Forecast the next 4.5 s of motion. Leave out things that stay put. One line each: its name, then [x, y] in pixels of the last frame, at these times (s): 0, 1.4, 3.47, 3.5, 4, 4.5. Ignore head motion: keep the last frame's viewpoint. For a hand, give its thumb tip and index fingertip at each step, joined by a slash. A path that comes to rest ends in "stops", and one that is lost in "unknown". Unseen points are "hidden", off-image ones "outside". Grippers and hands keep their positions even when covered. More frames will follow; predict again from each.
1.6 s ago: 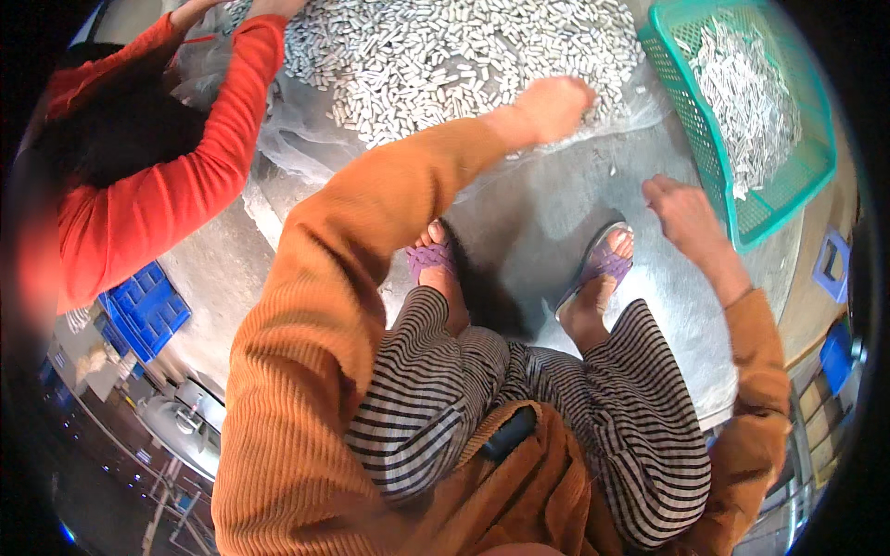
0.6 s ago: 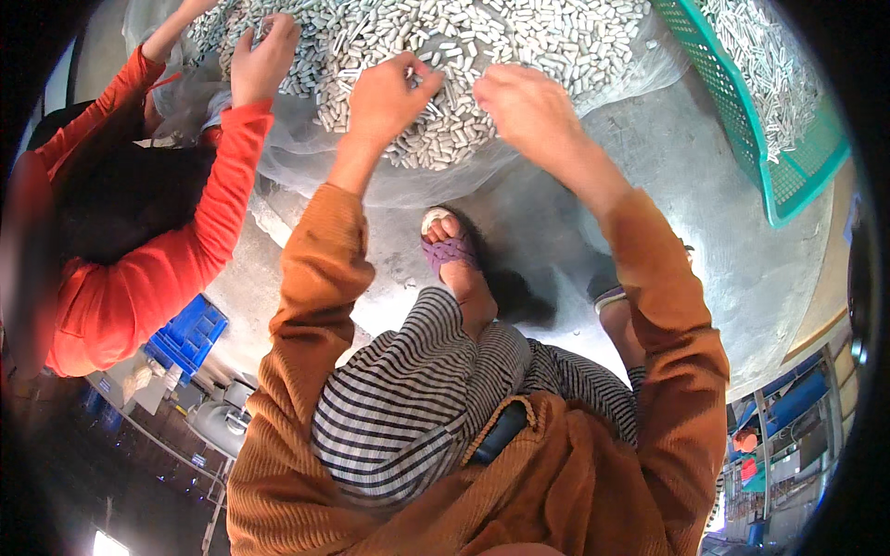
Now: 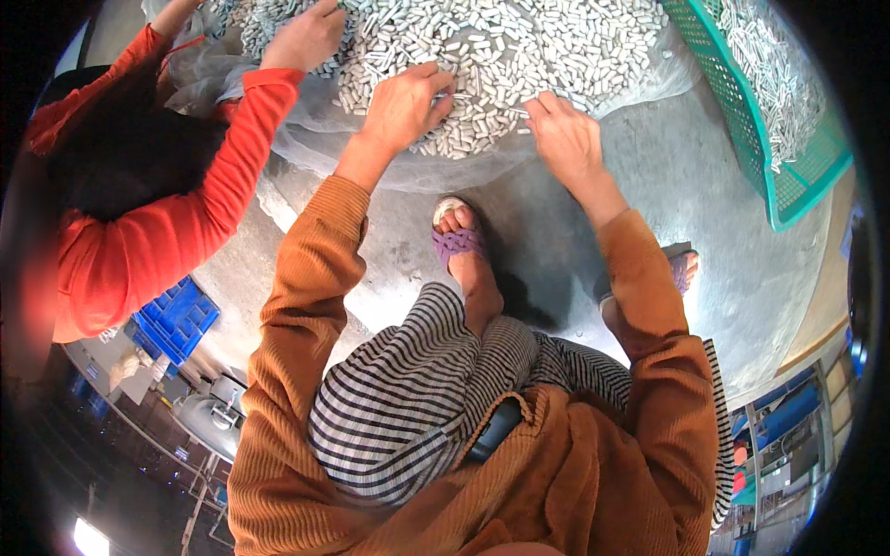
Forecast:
bunch of silver metal clips: [441, 95] hidden outside outside hidden hidden
small bunch of silver metal clips: hidden hidden [586, 63] [586, 64] [675, 60] hidden
left hand: [443, 100]/[450, 87] [320, 69]/[337, 65] outside outside outside outside
right hand: [538, 122]/[536, 118] [683, 60]/[673, 43] [580, 68]/[591, 64] [580, 68]/[590, 65] [679, 39]/[664, 31] [629, 31]/[640, 32]

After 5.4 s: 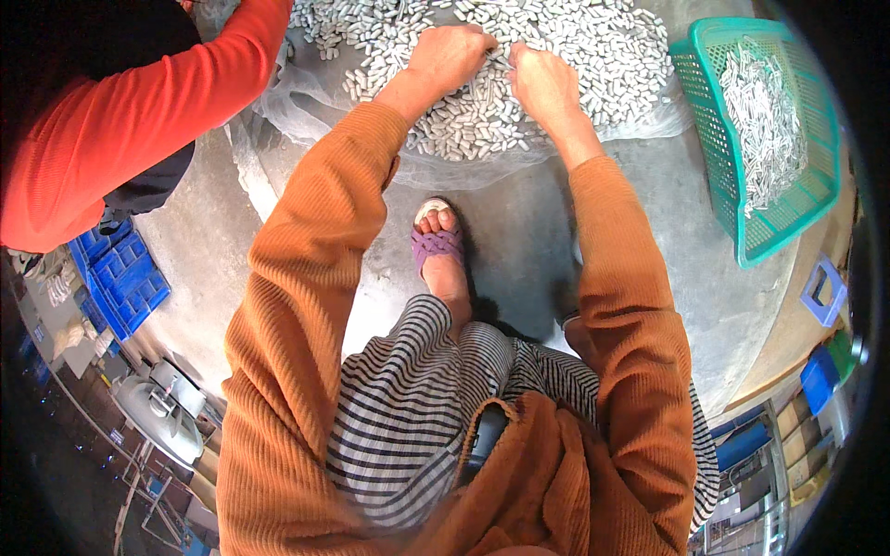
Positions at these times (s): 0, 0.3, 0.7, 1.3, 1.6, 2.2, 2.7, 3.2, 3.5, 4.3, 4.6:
bunch of silver metal clips: hidden [445, 36] [464, 79] [412, 55] [386, 46] [362, 66] [369, 27] [355, 57] [346, 77] [498, 102] [585, 122]
small bunch of silver metal clips: hidden [580, 104] [694, 89] [581, 62] [535, 59] [466, 62] [515, 64] [594, 77] [506, 59] [488, 115] [582, 124]
left hand: [491, 58]/[493, 44] [465, 21]/[469, 30] [476, 92]/[477, 82] [432, 34]/[427, 39] [409, 47]/[408, 41] [365, 33]/[375, 35] [395, 26]/[392, 29] [411, 49]/[384, 57] [342, 42]/[357, 48] [503, 96]/[512, 79] [582, 131]/[615, 113]
right hand: [520, 67]/[520, 62] [580, 82]/[568, 92] [650, 45]/[635, 45] [498, 87]/[509, 89] [484, 87]/[497, 86] [453, 68]/[453, 61] [449, 80]/[446, 76] [605, 72]/[574, 56] [465, 60]/[462, 66] [497, 72]/[488, 71] [581, 99]/[567, 84]

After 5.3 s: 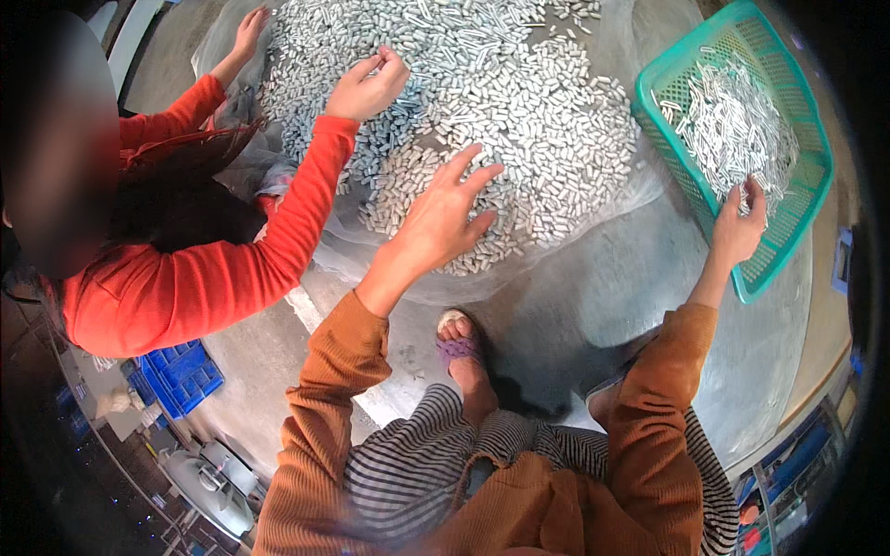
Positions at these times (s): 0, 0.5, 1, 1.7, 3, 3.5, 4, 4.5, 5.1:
left hand: [488, 211]/[501, 167] [497, 21]/[486, 4] [519, 170]/[521, 134] [486, 191]/[470, 138] [457, 118]/[474, 97] [543, 62]/[539, 43] [493, 74]/[488, 61] [483, 98]/[497, 91] [483, 103]/[470, 81]
right hand: [738, 186]/[751, 178] [722, 190]/[719, 189] [724, 187]/[722, 188] [716, 183]/[715, 184] [511, 131]/[511, 106] [515, 184]/[510, 157] [569, 130]/[565, 120] [562, 166]/[556, 153] [498, 158]/[494, 147]

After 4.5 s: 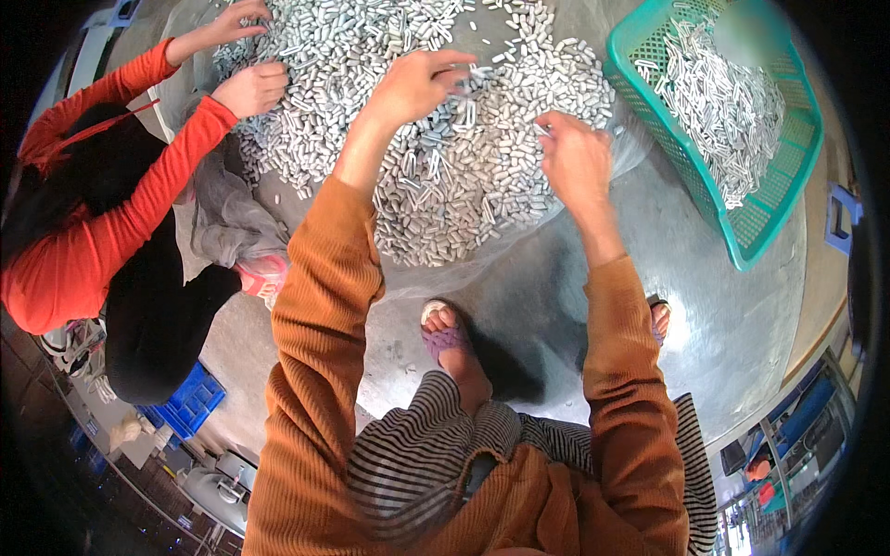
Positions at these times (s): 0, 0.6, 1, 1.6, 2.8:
few silver metal clips: hidden hidden [541, 179] hidden [582, 145]
left hand: [458, 75]/[473, 66] [459, 79]/[443, 57] [470, 81]/[476, 63] [457, 46]/[449, 36] [479, 60]/[456, 51]
right hand: [550, 141]/[543, 128] [479, 137]/[474, 126] [532, 185]/[526, 173] [522, 115]/[540, 114] [546, 144]/[567, 150]

